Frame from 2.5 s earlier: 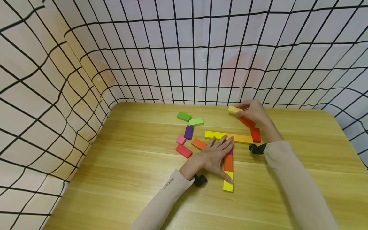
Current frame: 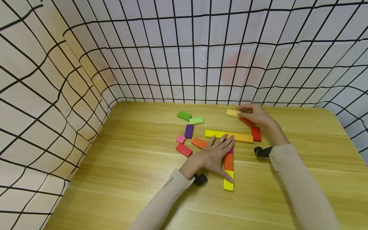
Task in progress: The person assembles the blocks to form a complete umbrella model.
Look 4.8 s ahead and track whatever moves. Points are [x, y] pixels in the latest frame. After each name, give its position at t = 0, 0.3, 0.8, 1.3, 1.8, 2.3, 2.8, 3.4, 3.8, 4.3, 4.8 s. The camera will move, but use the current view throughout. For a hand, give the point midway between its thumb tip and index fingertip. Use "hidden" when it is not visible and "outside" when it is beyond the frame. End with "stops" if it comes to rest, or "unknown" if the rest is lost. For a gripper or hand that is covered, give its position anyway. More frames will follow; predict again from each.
light green block: [196, 120] [196, 120] [196, 120] [196, 120] [196, 120] [198, 120] [200, 119] [210, 116] [216, 114] [216, 113] [219, 113]
right hand: [239, 111] [249, 117] [257, 127] stops

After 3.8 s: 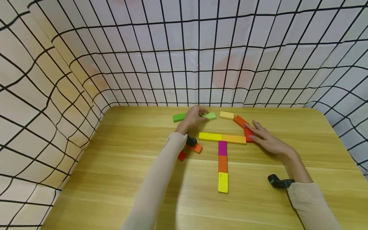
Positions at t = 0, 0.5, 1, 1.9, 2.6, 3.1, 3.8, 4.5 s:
dark green block: [179, 118] [179, 118] [179, 118] [179, 118] [179, 117] [182, 118] [195, 120] [198, 121]
left hand: [211, 117] [208, 116] [210, 116] [207, 113] [182, 115] [185, 118] [198, 119] [199, 123]

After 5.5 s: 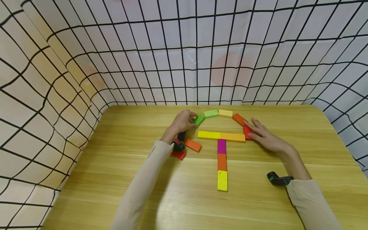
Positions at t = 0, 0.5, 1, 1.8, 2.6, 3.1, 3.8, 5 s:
dark purple block: [182, 135] [182, 135] [182, 135] [182, 133] [191, 132] [193, 132] stops
left hand: [200, 122] [200, 121] [188, 122] [186, 132] [194, 132] [195, 132] stops

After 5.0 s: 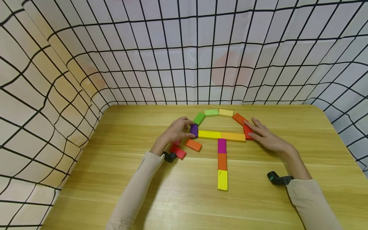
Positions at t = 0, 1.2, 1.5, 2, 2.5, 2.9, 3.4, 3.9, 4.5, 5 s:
orange block: [194, 145] [194, 145] [194, 145] [193, 145] [194, 146] [199, 155] [203, 184] [205, 193] [208, 197] [209, 199]
left hand: [197, 130] [196, 130] [195, 135] [194, 145] [196, 146] [200, 156] [204, 184] [207, 195] [208, 200] [211, 201]

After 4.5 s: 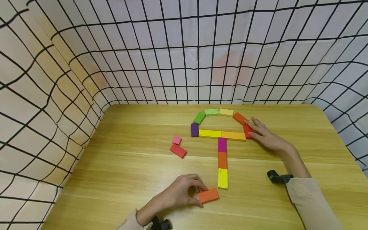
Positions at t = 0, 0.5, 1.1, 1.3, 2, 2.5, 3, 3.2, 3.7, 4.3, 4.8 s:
pinkish red block: [178, 151] [178, 151] [178, 151] [178, 151] [178, 151] [178, 151] [178, 151] [179, 151] [177, 152] [176, 154] [188, 175]
left hand: [208, 198] [211, 199] [213, 197] [213, 196] [213, 196] [206, 184] [188, 155] [184, 151] [181, 152] [181, 155] [191, 175]

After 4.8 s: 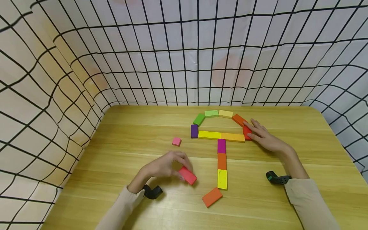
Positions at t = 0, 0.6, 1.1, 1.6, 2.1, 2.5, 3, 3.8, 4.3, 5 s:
pinkish red block: [188, 176] [194, 189] stops
small pink square block: [177, 141] [177, 141] [177, 141] [177, 141] [177, 141] [177, 141] [177, 141] [177, 144] [182, 154] [186, 176]
left hand: [190, 176] [198, 191] [199, 192] [200, 192] [201, 193] [201, 190] [178, 139] [180, 144] [183, 154] [188, 175]

